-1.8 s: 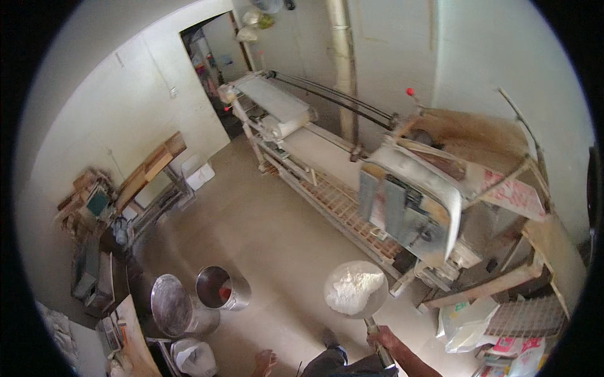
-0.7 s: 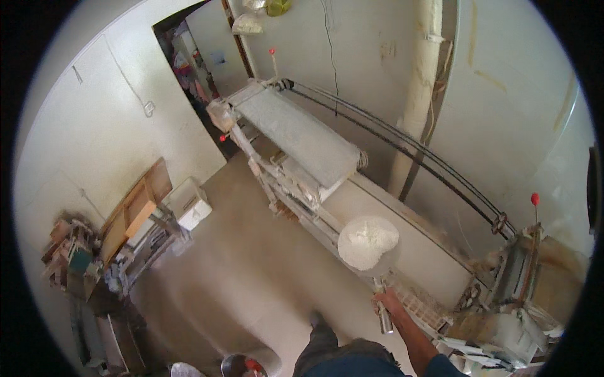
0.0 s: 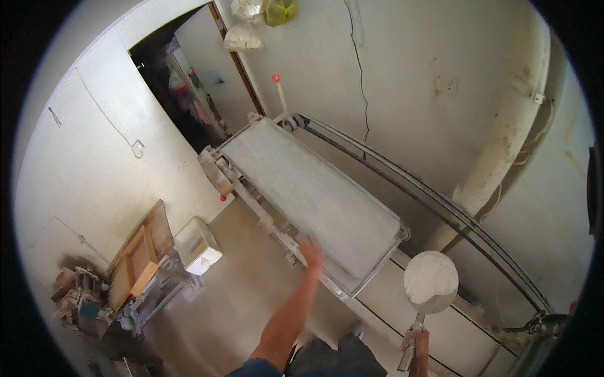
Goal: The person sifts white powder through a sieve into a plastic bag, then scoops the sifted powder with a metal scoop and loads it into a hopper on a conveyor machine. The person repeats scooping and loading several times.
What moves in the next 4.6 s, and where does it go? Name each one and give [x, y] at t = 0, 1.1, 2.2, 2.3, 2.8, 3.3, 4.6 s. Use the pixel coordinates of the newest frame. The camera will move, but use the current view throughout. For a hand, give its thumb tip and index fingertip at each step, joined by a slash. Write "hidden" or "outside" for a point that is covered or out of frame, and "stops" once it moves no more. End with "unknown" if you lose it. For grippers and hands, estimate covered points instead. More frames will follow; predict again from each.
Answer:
metal scoop with handle: [430, 284] [402, 285] [375, 266] [373, 266] [378, 275] [396, 285] [378, 274]
small rectangular metal lid: hidden [353, 247] [342, 237] stops
left hand: [310, 232]/[309, 239] [335, 230]/[340, 226] [328, 225]/[332, 220] [328, 225]/[333, 219] [329, 224]/[333, 219] [329, 224]/[334, 219] [327, 220]/[334, 216]
right hand: [411, 333]/[411, 332] [346, 324]/[349, 325] [327, 305]/[337, 310] [326, 304]/[337, 309] [328, 312]/[342, 315] [336, 318]/[348, 320] [331, 317]/[335, 318]

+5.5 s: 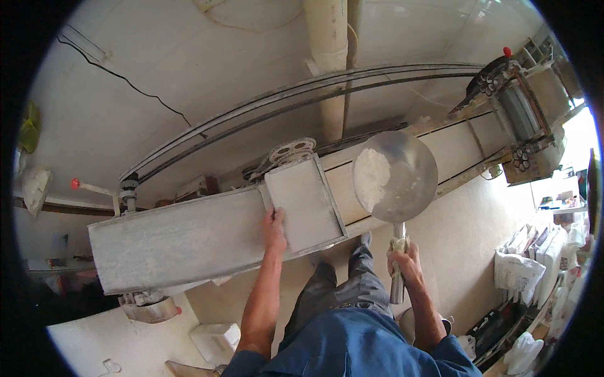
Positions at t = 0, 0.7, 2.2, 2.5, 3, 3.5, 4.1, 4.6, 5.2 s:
metal scoop with handle: [395, 179] [385, 179] [411, 205] [427, 226] [445, 237] [483, 252] [530, 236] [550, 198] [553, 138]
long gray metal cover sheet: [179, 242] [179, 242] [170, 241] [179, 239] [206, 235] [217, 226] stops
left hand: [283, 210]/[281, 202] [307, 221]/[295, 196] [193, 264]/[188, 265] [212, 258]/[204, 251] [253, 237]/[249, 232] [328, 266]/[331, 271] [421, 208]/[418, 211] [494, 198]/[492, 197] [531, 151]/[529, 152]
right hand: [391, 253]/[391, 251] [385, 252]/[385, 253] [408, 265]/[407, 262] [416, 275]/[415, 271] [429, 286]/[428, 283] [458, 303]/[457, 301] [510, 271]/[509, 271] [543, 233]/[542, 234] [559, 176]/[558, 177]

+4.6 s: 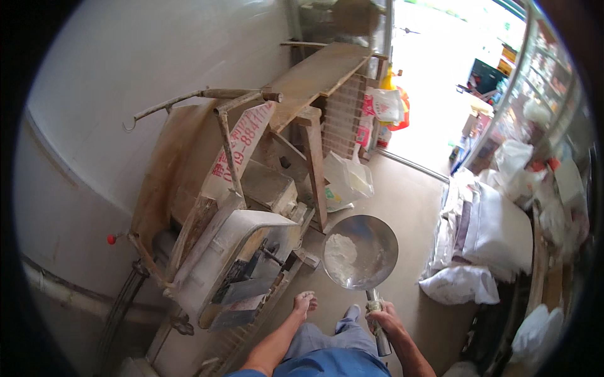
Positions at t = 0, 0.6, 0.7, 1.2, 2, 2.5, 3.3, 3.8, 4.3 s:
metal scoop with handle: [360, 254] [300, 181] [290, 174] [272, 166] [277, 162] [273, 164] stops
left hand: [311, 294]/[313, 292] [322, 204]/[325, 204] [322, 202]/[325, 203] [300, 199]/[276, 205] [296, 196]/[275, 205] [300, 179]/[292, 183] [293, 186]/[297, 184] [311, 181]/[299, 189] [300, 203]/[275, 206]
right hand: [368, 315]/[370, 316] [342, 220]/[344, 221] [332, 209]/[334, 210] [311, 175]/[314, 176] [317, 166]/[318, 169] [309, 166]/[310, 169] [312, 162]/[310, 165] stops

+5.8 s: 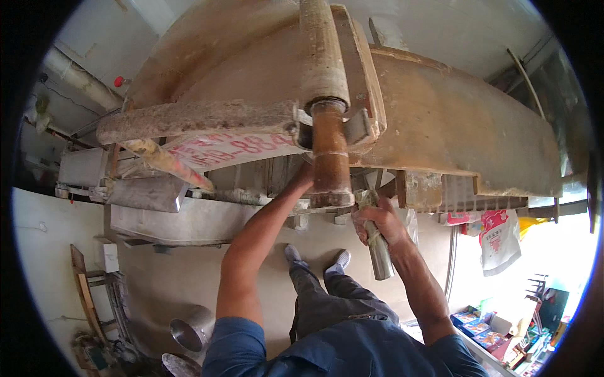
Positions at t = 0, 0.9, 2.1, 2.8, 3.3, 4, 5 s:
metal scoop with handle: [364, 193] [362, 188] [342, 161] [316, 180] [308, 203] [397, 247] [397, 241]
white plastic powder bag with green print: [407, 224] [407, 224] [407, 224] [407, 224] [407, 224] [407, 216] [425, 214]
left hand: [332, 171]/[335, 158] [321, 181]/[311, 163] [361, 196]/[364, 199] [296, 248]/[301, 247] [282, 254]/[284, 254] [366, 255]/[352, 251] [370, 234]/[364, 239]
right hand: [358, 213]/[356, 212] [358, 211]/[356, 206] [350, 209]/[349, 206] [301, 214]/[317, 200] [303, 289]/[308, 278] [384, 284]/[386, 283] [391, 243]/[393, 247]

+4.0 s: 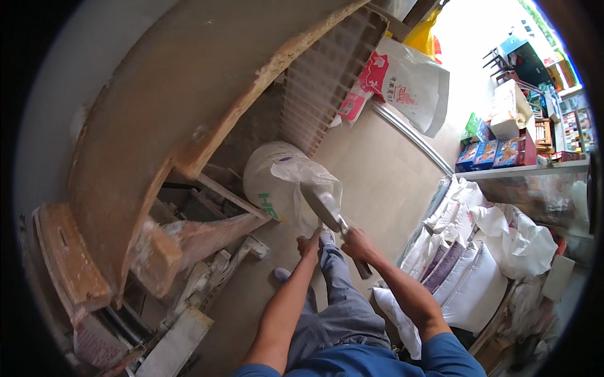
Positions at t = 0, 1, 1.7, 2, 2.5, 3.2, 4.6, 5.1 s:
metal scoop with handle: [322, 205] [321, 195] [310, 194] [310, 199] [320, 203] [341, 237] [165, 255] [163, 268]
white plastic powder bag with green print: [286, 184] [287, 173] [283, 180] [286, 182] [285, 183] [293, 198] stops
left hand: [315, 230]/[303, 238] [287, 223]/[287, 235] [290, 226]/[296, 240] [291, 228]/[297, 240] [296, 227]/[302, 236] [287, 267]/[294, 268] [266, 349]/[268, 352] [264, 352]/[266, 354]
right hand: [346, 247]/[350, 242] [317, 203]/[323, 203] [332, 223]/[334, 226] [332, 232]/[333, 235] [353, 241]/[354, 238] [389, 284]/[384, 279] [200, 295]/[206, 284] [198, 304]/[202, 294]

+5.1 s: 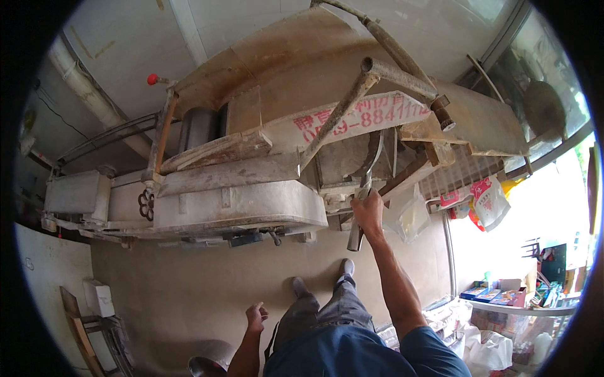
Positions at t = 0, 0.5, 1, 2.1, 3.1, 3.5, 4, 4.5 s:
metal scoop with handle: [370, 160] [346, 165] [348, 162] [342, 163] [348, 153] [337, 158] [349, 160] [340, 157]
left hand: [260, 302]/[260, 306] [264, 302]/[263, 306] [265, 309]/[264, 312] [266, 306]/[265, 309] [268, 300]/[268, 303] [272, 302]/[272, 305] [277, 299]/[278, 303] [281, 308]/[281, 312]
right hand: [354, 201]/[364, 198] [339, 201]/[347, 197] [346, 195]/[354, 188] [337, 195]/[346, 196] [365, 195]/[371, 182] [380, 183]/[375, 161] [402, 193]/[397, 170] [378, 186]/[379, 171]

